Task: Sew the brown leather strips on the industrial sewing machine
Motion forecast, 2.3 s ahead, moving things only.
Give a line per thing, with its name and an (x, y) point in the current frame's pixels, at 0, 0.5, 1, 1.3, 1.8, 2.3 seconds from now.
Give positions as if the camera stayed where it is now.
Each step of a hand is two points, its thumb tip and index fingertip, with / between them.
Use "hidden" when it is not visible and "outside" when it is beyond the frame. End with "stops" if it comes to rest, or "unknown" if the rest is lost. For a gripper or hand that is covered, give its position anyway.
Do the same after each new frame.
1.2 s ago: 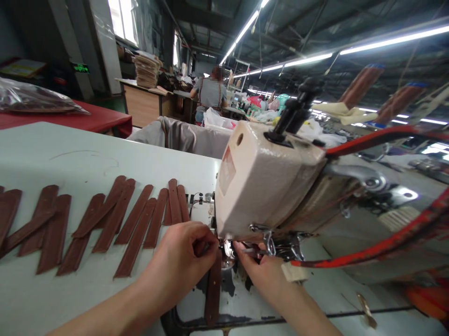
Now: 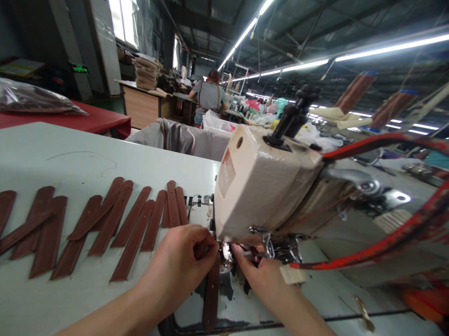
left hand: (211, 248)/(209, 261) (210, 249)/(209, 260) (211, 249)/(214, 258) (212, 248)/(214, 258) (212, 246)/(216, 256) (215, 241)/(221, 248)
right hand: (239, 247)/(232, 254) (238, 247)/(231, 254) (236, 251)/(231, 250) (232, 248)/(225, 243) (232, 247)/(225, 254) (239, 252)/(231, 253)

